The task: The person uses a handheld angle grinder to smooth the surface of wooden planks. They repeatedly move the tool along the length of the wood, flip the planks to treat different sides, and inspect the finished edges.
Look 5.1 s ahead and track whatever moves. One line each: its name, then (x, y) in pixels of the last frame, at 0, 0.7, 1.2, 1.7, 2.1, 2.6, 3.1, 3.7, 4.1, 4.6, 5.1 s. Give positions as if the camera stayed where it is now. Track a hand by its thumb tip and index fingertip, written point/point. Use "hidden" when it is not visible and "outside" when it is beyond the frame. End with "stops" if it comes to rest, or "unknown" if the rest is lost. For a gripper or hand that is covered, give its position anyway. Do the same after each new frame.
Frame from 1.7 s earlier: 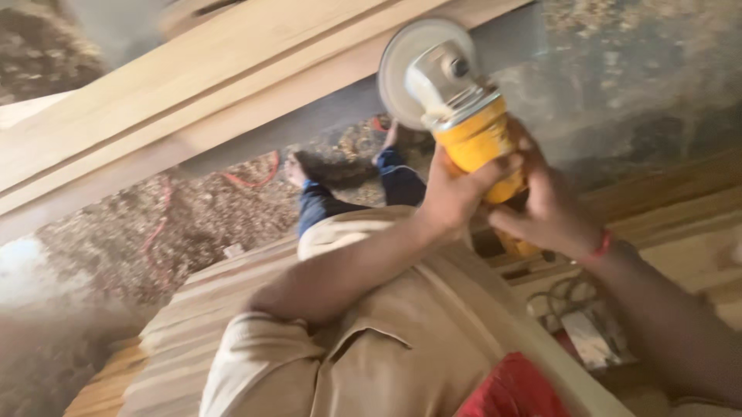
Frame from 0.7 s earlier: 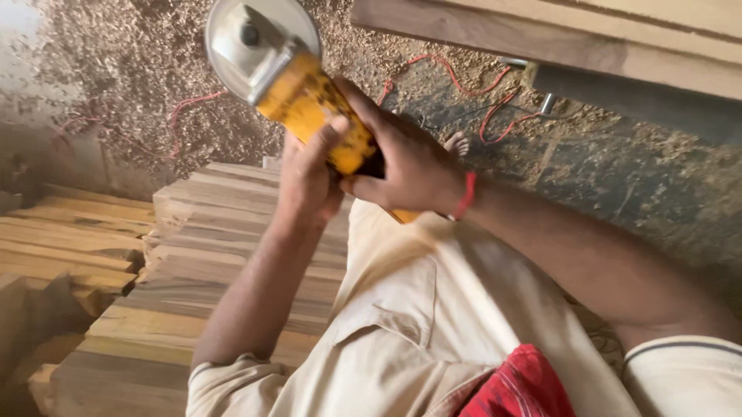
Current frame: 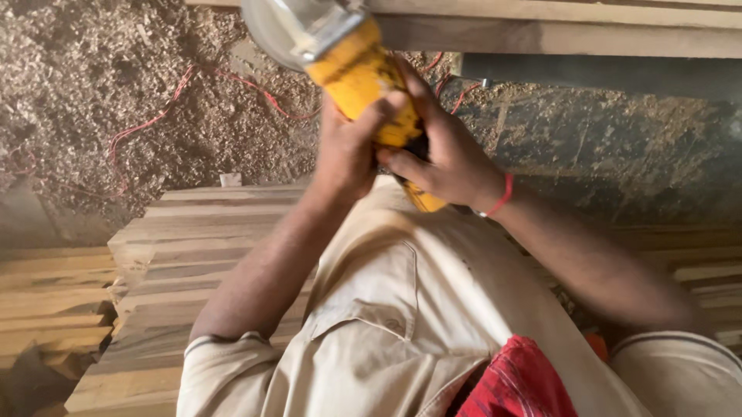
yellow angle grinder: (354, 75) (517, 107) (83, 106) (508, 112) (673, 170) outside outside (611, 152) (445, 100) (166, 82) (395, 96)
left hand: (394, 103)/(378, 65) (541, 140)/(525, 103) (123, 118)/(127, 89) (539, 153)/(529, 113) (698, 208)/(681, 173) outside outside (636, 185)/(619, 150) (477, 126)/(459, 99) (159, 81)/(170, 57) (430, 129)/(420, 97)
right hand: (382, 158)/(401, 61) (497, 176)/(529, 114) (163, 175)/(129, 71) (499, 186)/(541, 117) (646, 227)/(704, 180) outside outside (597, 218)/(651, 155) (448, 174)/(470, 97) (224, 131)/(189, 59) (412, 176)/(432, 95)

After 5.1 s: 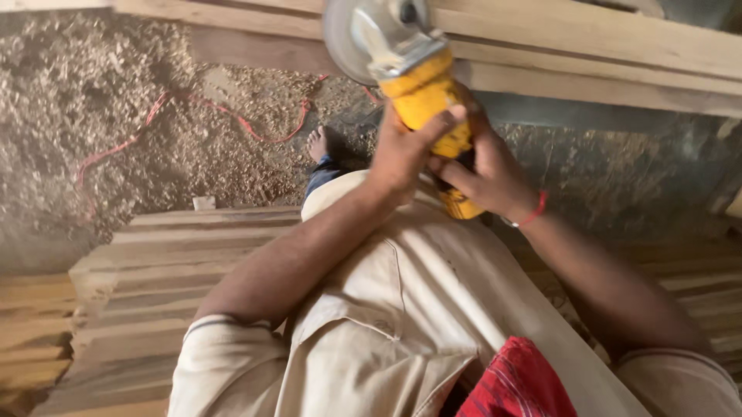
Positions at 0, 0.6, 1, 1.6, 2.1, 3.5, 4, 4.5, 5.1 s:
yellow angle grinder: (417, 87) (642, 154) (737, 170) outside (682, 158) (157, 250) (146, 270) (152, 288) (156, 291)
long grooved wooden plank: (510, 49) (510, 49) (510, 49) (510, 49) (510, 49) outside outside outside outside
left hand: (454, 114)/(439, 89) (672, 185)/(635, 159) outside (710, 294)/outside (710, 216)/(692, 168) (171, 232)/(174, 217) (161, 243)/(165, 228) (166, 260)/(171, 244) (169, 265)/(174, 249)
right hand: (433, 163)/(453, 84) (621, 210)/(659, 162) (712, 216)/(739, 185) outside (609, 283)/(638, 185) (350, 7)/outside (148, 79)/(171, 88) outside outside

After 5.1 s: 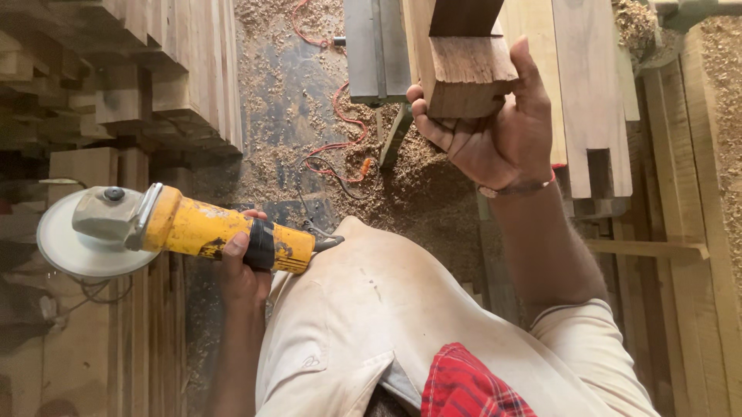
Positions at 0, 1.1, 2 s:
yellow angle grinder: (183, 228) (183, 231) (231, 227)
long grooved wooden plank: (452, 37) (453, 37) (514, 64)
left hand: (243, 238)/(248, 214) (241, 239)/(245, 215) (282, 238)/(286, 217)
right hand: (531, 47)/(439, 56) (531, 46)/(439, 55) (597, 84)/(496, 82)

